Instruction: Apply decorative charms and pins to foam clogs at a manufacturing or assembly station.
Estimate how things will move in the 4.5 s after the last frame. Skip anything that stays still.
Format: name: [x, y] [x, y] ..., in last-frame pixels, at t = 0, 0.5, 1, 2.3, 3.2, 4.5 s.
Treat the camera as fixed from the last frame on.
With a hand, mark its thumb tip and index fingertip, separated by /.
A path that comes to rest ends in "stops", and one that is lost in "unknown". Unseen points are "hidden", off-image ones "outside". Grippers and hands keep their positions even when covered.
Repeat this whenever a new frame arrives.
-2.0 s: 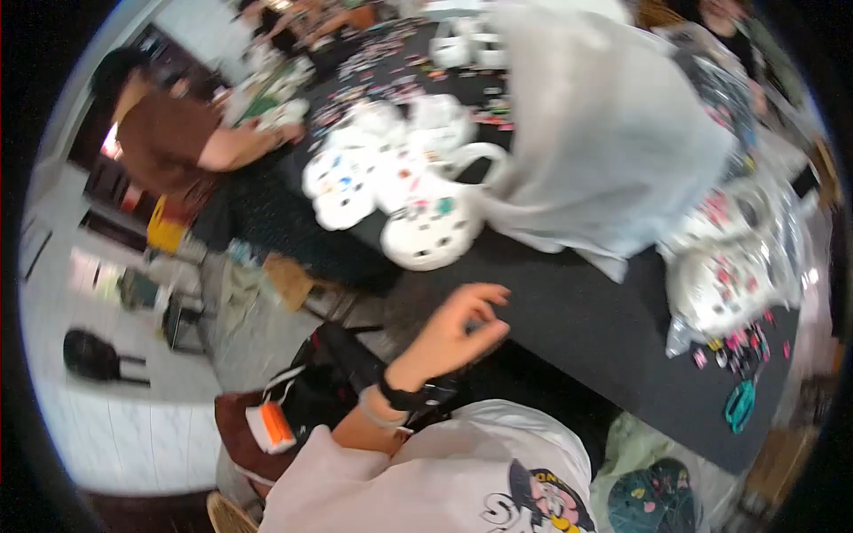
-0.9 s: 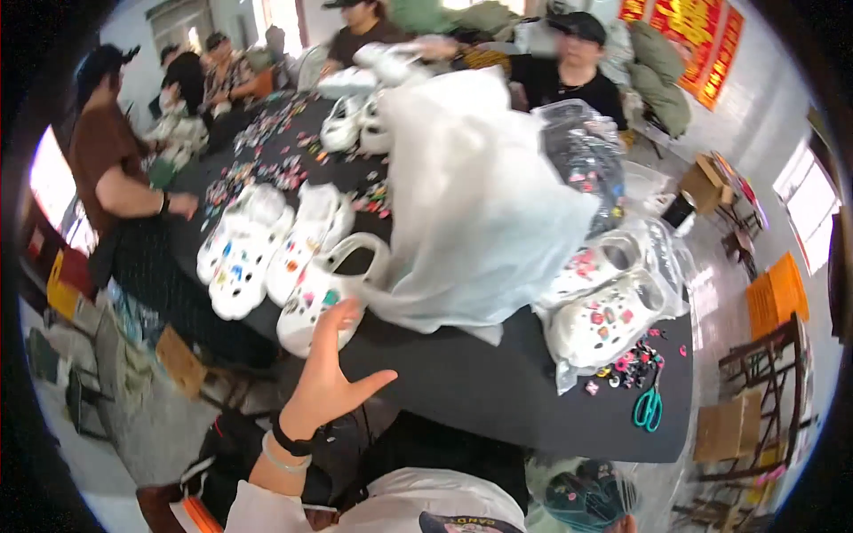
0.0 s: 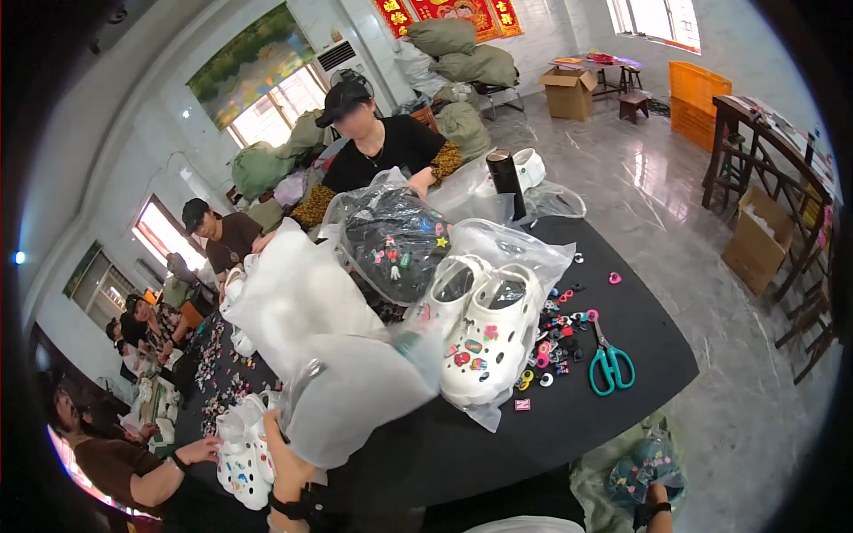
bagged pair of teal clogs: [357, 393] [328, 179] [416, 214] [580, 209] [584, 251] [584, 251]
bagged pair of white clogs: [480, 326] [480, 326] [480, 326] [480, 326] [469, 330] [524, 214]
left hand: [327, 438]/[286, 407] [299, 242]/[252, 204] [380, 262]/[381, 225] [539, 239]/[559, 213] [494, 341]/[460, 295] [529, 236]/[529, 209]
right hand: [658, 478]/[655, 484] [654, 482]/[652, 487] [663, 499]/[661, 504] [641, 501]/[637, 503] [650, 495]/[641, 503] [646, 496]/[638, 506]

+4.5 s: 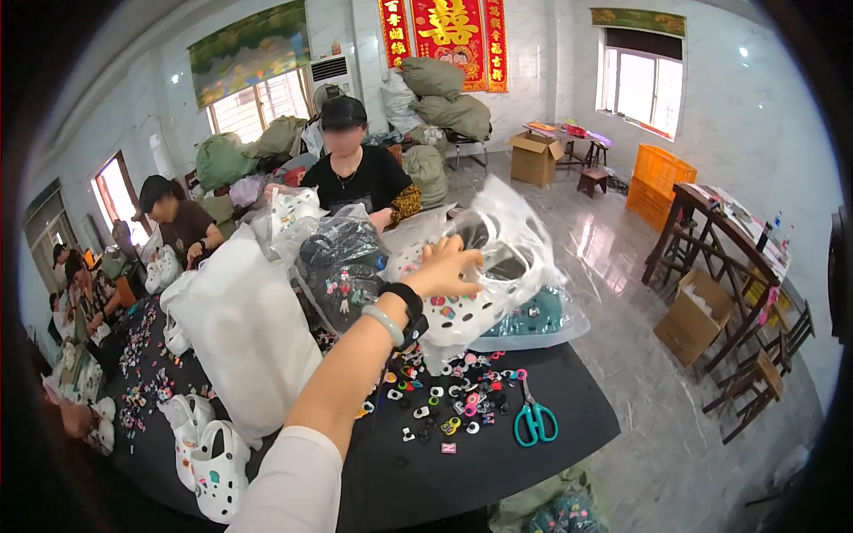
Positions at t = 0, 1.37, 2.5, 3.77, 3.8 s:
bagged pair of white clogs: [473, 273] [460, 285] stops
teal clog with sunglasses and lollipop charms: [549, 521] [647, 518] [323, 520] [365, 495] [352, 493]
teal clog with butterfly charm: [578, 510] [727, 446] [356, 460] [417, 433] [403, 433]
clear plastic bag: [565, 513] [690, 465] [348, 492] outside outside
white rectangular charm: hidden hidden [316, 476] [385, 453] [370, 452]
round pink and white charm: hidden hidden [320, 448] [398, 434] [383, 433]
left hand: [474, 294]/[478, 269] [262, 446]/[239, 414] [285, 526]/[273, 507] outside outside
right hand: outside [767, 484]/[768, 459] [387, 525]/[389, 489] [422, 500]/[437, 487] [401, 498]/[416, 485]

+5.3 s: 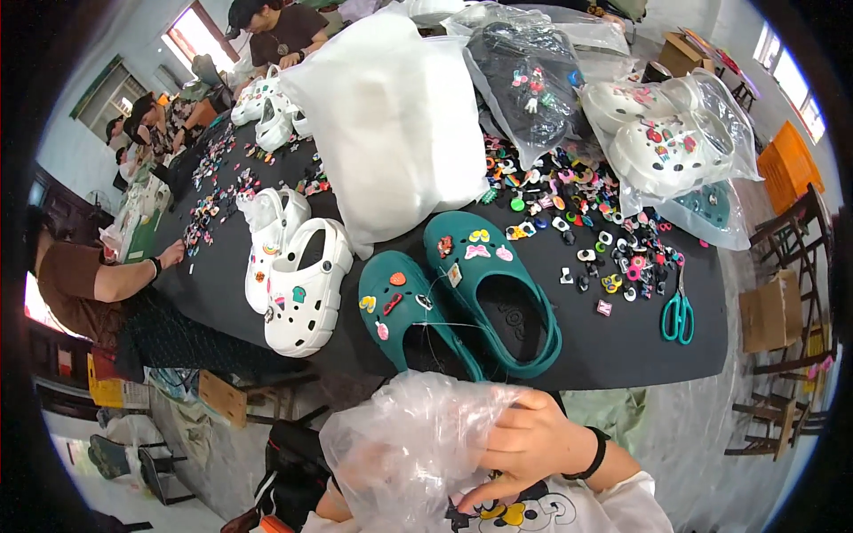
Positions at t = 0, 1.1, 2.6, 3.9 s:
teal clog with sunglasses and lollipop charms: [411, 320] [406, 324] [419, 336] [419, 336]
clear plastic bag: [413, 446] [507, 287] [497, 302] [497, 302]
teal-handled scissors: [678, 309] [678, 309] [678, 309] [580, 422]
thin string tie: [450, 325] [450, 324] [470, 407] [439, 403]
left hand: [411, 483]/[439, 451] [438, 339]/[437, 323] [427, 489]/[430, 474] [392, 467]/[393, 470]
right hand: [465, 476]/[459, 450] [525, 320]/[515, 311] [461, 492]/[427, 473] [590, 464]/[568, 402]

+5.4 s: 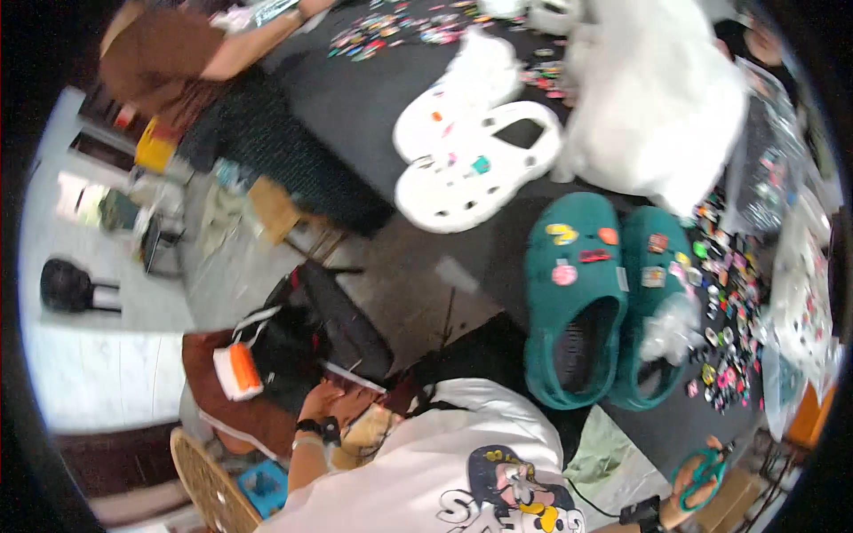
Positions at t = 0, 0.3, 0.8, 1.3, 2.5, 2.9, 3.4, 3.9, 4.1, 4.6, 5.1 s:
teal clog with sunglasses and lollipop charms: [573, 300] [573, 300] [573, 300] [573, 300] [653, 331] [668, 310] [653, 316] [660, 319] [658, 317] [665, 317] [674, 324]
teal clog with butterfly charm: [656, 304] [656, 304] [656, 304] [656, 304] [612, 282] [597, 329] [592, 295] [590, 269] [586, 270] [581, 283] [582, 286]
teal-handled scissors: [704, 474] [705, 466] [707, 454] stops
white rectangular charm: [653, 276] [653, 276] [653, 276] [653, 276] hidden [645, 345] [649, 334] [642, 316] stops
left hand: [336, 400]/[342, 391] [345, 444]/[356, 445] [364, 415]/[368, 410] [468, 327]/[481, 315] [646, 290]/[667, 271] [636, 306]/[651, 277] [616, 311]/[668, 276] [567, 297]/[606, 220] [559, 338]/[572, 221] [566, 361]/[563, 252] [561, 367]/[559, 263]
right hand: [719, 474]/[719, 436] [733, 443]/[742, 433] [734, 450]/[742, 444] [701, 462]/[721, 444] [641, 466]/[670, 450] [632, 420]/[669, 404] [599, 409]/[652, 381] [578, 412]/[620, 385] [583, 400]/[619, 377] [628, 411]/[651, 386] [604, 370]/[618, 366]

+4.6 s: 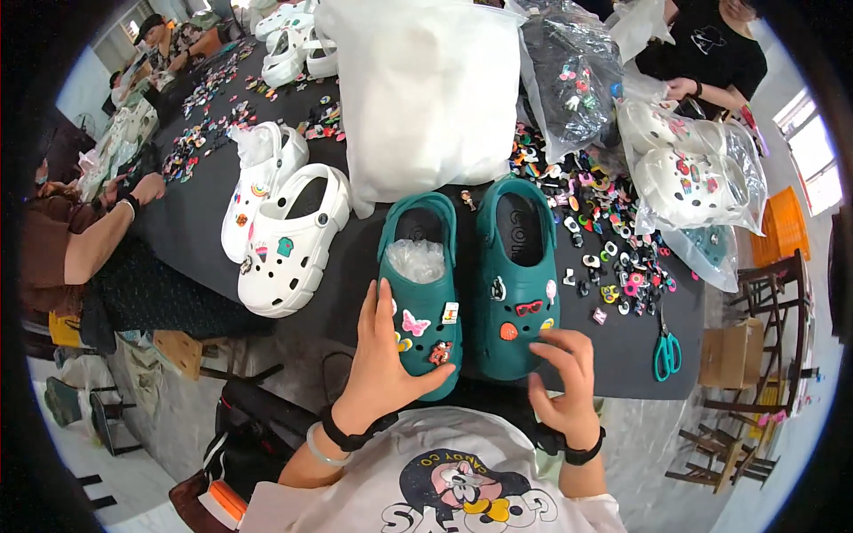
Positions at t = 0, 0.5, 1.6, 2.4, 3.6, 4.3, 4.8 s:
teal clog with sunglasses and lollipop charms: [516, 280] [535, 278] stops
white rectangular charm: [449, 313] [449, 313] hidden hidden [659, 360] [695, 290] [694, 280]
right hand: [532, 377]/[533, 348] [479, 358]/[490, 349] [461, 302]/[465, 322] [467, 290]/[463, 318] [640, 367]/[637, 347] [686, 286]/[683, 285] [702, 296]/[708, 283]

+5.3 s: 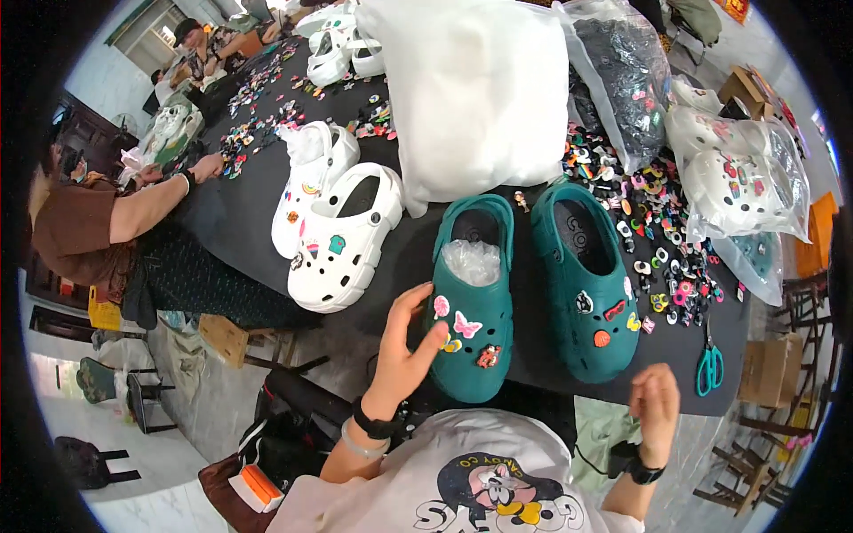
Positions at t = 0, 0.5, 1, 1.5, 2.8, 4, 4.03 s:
teal clog with butterfly charm: [471, 300] [472, 299] [471, 298] [470, 298] [467, 326] [467, 318] [468, 318]
round pink and white charm: [441, 306] [443, 303] [429, 290] [459, 371] [503, 366] [488, 356] [488, 356]
left hand: [448, 331]/[426, 288] [453, 310]/[432, 303] [424, 286]/[426, 297] [462, 378]/[444, 376] [454, 377]/[425, 318] [453, 373]/[428, 336] [454, 373]/[428, 336]
right hand: [651, 377]/[639, 383] [508, 388]/[519, 360] [480, 385]/[504, 358] [487, 407]/[492, 387] [509, 362]/[499, 356] [485, 371]/[492, 353] [483, 373]/[491, 350]

